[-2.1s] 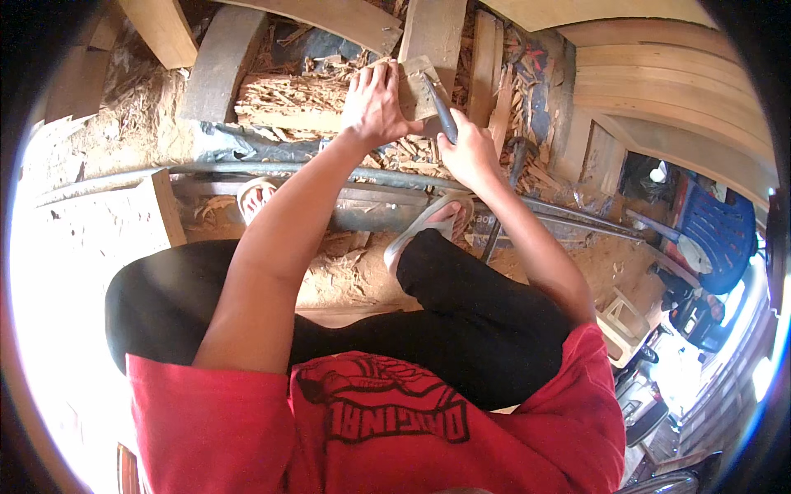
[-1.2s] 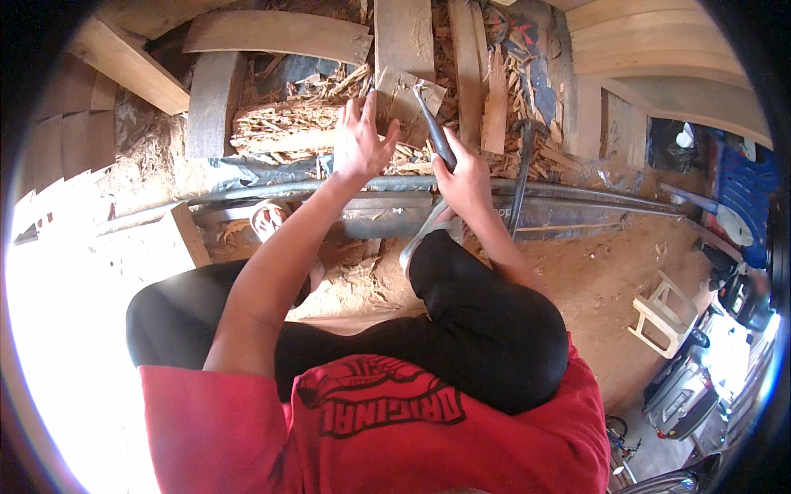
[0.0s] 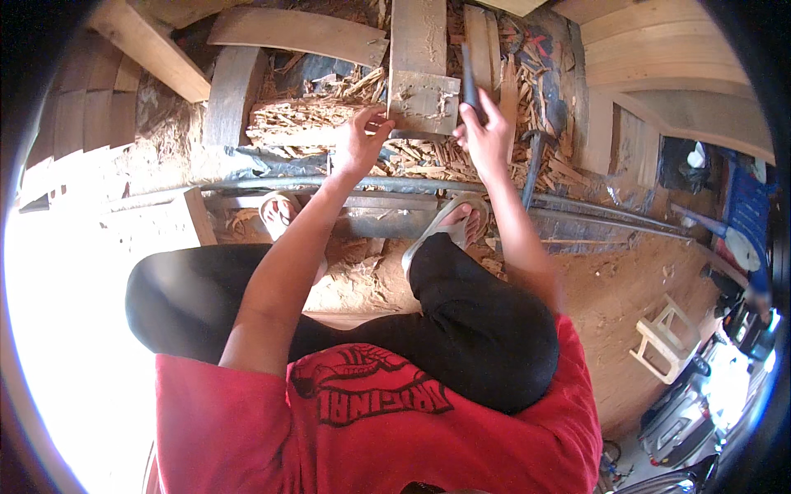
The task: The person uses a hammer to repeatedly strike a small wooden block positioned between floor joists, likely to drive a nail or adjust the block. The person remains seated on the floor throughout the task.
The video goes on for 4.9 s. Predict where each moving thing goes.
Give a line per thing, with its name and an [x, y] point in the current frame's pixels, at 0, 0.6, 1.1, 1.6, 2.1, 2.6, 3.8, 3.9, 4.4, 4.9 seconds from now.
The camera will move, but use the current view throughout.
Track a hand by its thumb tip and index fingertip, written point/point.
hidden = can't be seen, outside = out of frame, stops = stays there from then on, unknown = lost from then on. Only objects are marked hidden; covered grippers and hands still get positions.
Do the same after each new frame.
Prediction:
wooden-handled chisel: [470, 86] [440, 160] [489, 157] [511, 129] [478, 151] [431, 140] [437, 141] [437, 142] [442, 140] [434, 154]
thin broken wood strip: [508, 99] [508, 99] [508, 99] [501, 109] [470, 124] [434, 115] [428, 123] stops
left hand: [392, 125]/[386, 109] [399, 136]/[397, 71] [403, 132]/[402, 72] [403, 139]/[401, 87] [410, 122]/[398, 63] [405, 126]/[401, 65] [380, 108]/[367, 67] [384, 122]/[383, 84] [453, 170]/[471, 116] [465, 160]/[443, 149]
right hand: [461, 106]/[473, 89] [442, 179]/[447, 151] [480, 176]/[495, 158] [493, 136]/[514, 141] [443, 155]/[455, 159] [404, 144]/[412, 146] [439, 163]/[438, 130] [438, 163]/[437, 131] [460, 135]/[452, 137] [507, 172]/[517, 163]

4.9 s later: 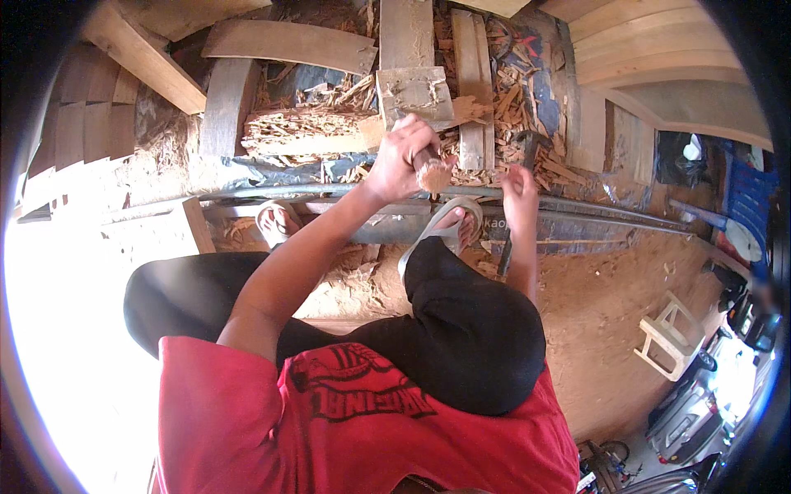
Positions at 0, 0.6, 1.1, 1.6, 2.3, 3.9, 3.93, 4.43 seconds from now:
wooden-handled chisel: [423, 158] [426, 165] [464, 144] [452, 130] [449, 126] [464, 136] [465, 137] [466, 128]
metal claw hammer: [518, 200] [522, 197] [529, 245] [531, 231] [527, 213] [522, 226] [525, 226] [582, 259]
left hand: [453, 163]/[432, 153] [438, 174]/[435, 160] [466, 147]/[463, 139] [465, 138]/[474, 116] [465, 130]/[461, 117] [470, 140]/[468, 130] [470, 140]/[468, 130] [479, 132]/[468, 121]
right hand: [500, 173]/[510, 165] [513, 199]/[530, 196] [509, 275]/[516, 273] [520, 250]/[520, 247] [509, 243]/[520, 239] [531, 255]/[531, 255] stops

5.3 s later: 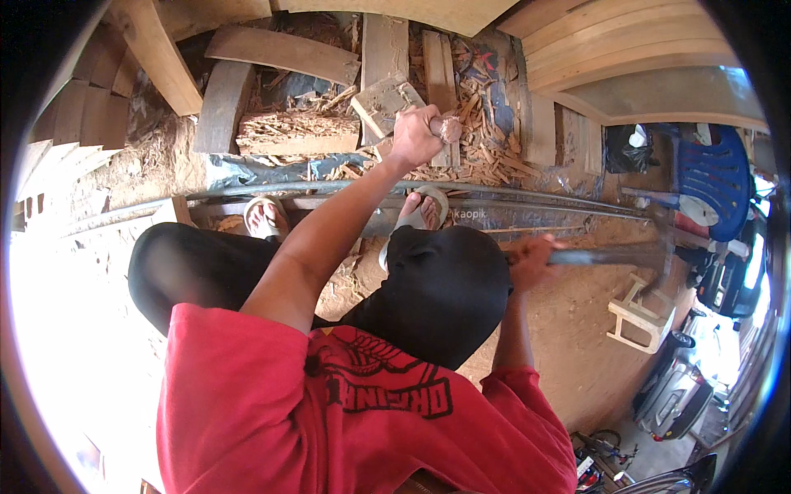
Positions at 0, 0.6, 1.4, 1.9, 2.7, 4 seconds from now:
wooden-handled chisel: [438, 125] [424, 133] [399, 139] [396, 144] [394, 148] [384, 158]
metal claw hammer: [581, 257] [484, 186] [475, 173] stops
small square wooden block: [388, 105] [388, 105] [390, 105] [396, 110] [397, 108] [405, 111]
left hand: [446, 128]/[438, 126] [429, 143]/[423, 114] [384, 142]/[379, 84] [380, 142]/[378, 87] [400, 81]/[385, 89] [404, 81]/[385, 88]
right hand: [537, 243]/[527, 238] [479, 197]/[487, 197] [399, 156]/[412, 155] [402, 161]/[406, 158] [399, 165]/[405, 162] [384, 173]/[393, 168]

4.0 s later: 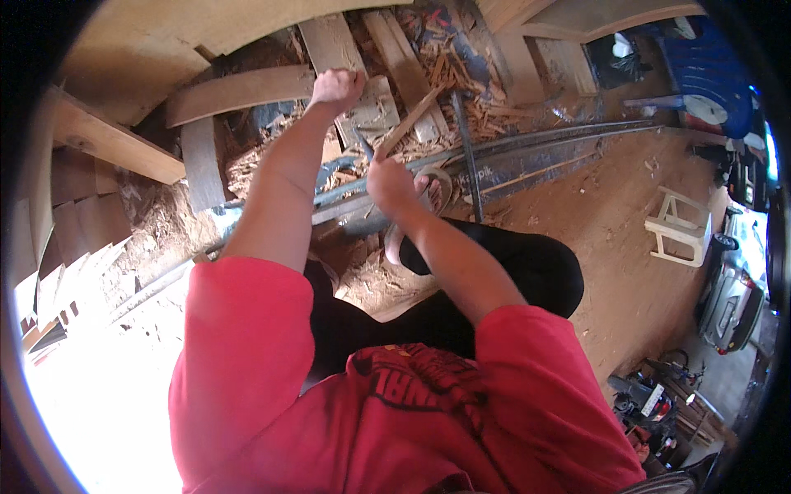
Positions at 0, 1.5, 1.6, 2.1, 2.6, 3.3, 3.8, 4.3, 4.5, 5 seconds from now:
wooden-handled chisel: [370, 152] [382, 136] [388, 139] [377, 148] [400, 84] [421, 126] [440, 113] [417, 129] [414, 129] [407, 100]
small square wooden block: [370, 104] [358, 93] [359, 92] [361, 90] [355, 100] [355, 100] [359, 108] [354, 116] [353, 115] [372, 114]
left hand: [361, 72]/[347, 84] [348, 64]/[339, 80] [348, 65]/[339, 80] [348, 63]/[338, 76] [335, 55]/[332, 58] [344, 102]/[322, 98] [358, 136]/[364, 79] [358, 141]/[345, 88] [358, 140]/[346, 86] [398, 113]/[383, 56]
right hand: [375, 167]/[383, 159] [394, 153]/[397, 141] [398, 156]/[399, 140] [379, 167]/[388, 156] [413, 110]/[412, 91] [433, 145]/[426, 120] [447, 135]/[456, 116] [425, 139]/[437, 118] [422, 139]/[433, 116] [399, 114]/[403, 86]

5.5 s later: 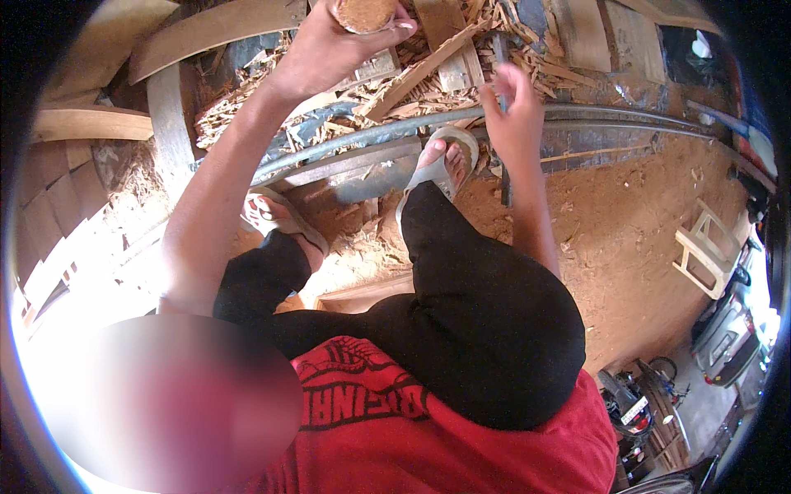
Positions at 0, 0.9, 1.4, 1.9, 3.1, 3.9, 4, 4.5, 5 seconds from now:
wooden-handled chisel: [363, 12] [378, 21] [396, 21] [394, 17] [417, 24] [412, 15] [403, 9] [387, 18] [403, 30]
metal claw hammer: [504, 123] [553, 121] [537, 115] [543, 108] [688, 165] [583, 119] [589, 108] [504, 127] [504, 127]
small square wooden block: [371, 59] [371, 59] [371, 59] [371, 59] [371, 59] [371, 59] [371, 59] [371, 59] [358, 45]
left hand: [405, 33]/[391, 28] [418, 42]/[407, 34] [439, 40]/[427, 35] [432, 37]/[423, 32] [446, 48]/[444, 37] [444, 36]/[439, 26] [441, 32]/[429, 25] [397, 35]/[397, 7] [364, 7]/outside
right hand: [477, 92]/[497, 71] [534, 163]/[532, 168] [557, 161]/[560, 162] [549, 159]/[552, 154] [608, 165]/[605, 156] [558, 142]/[565, 130] [564, 131]/[572, 121] [508, 49]/[518, 34] [408, 42]/[418, 32]

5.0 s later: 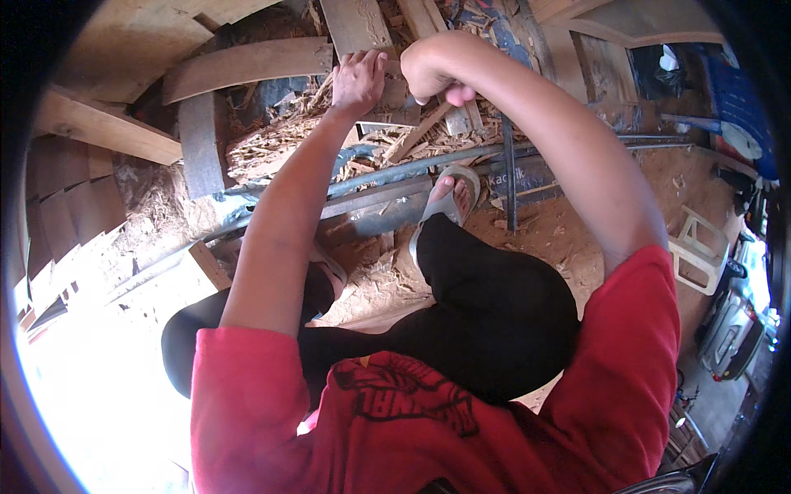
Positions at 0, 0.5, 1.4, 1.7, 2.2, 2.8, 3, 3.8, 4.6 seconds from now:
wooden-handled chisel: [423, 84] [425, 105] [391, 92] [397, 68] [401, 90] [420, 112] stops
small square wooden block: [387, 95] [392, 90] [350, 120] [364, 102] [354, 101] [352, 98] [357, 97] stops
left hand: [383, 59]/[379, 52] [382, 55]/[376, 57] [343, 75]/[334, 66] [380, 129]/[356, 69] [379, 128]/[351, 68] [386, 122]/[345, 68] stops
right hand: [428, 95]/[434, 85] [449, 118]/[434, 102] [418, 97]/[415, 95] [408, 54]/[406, 52] [423, 100]/[406, 83] [431, 132]/[417, 96] [426, 132]/[414, 96] stops

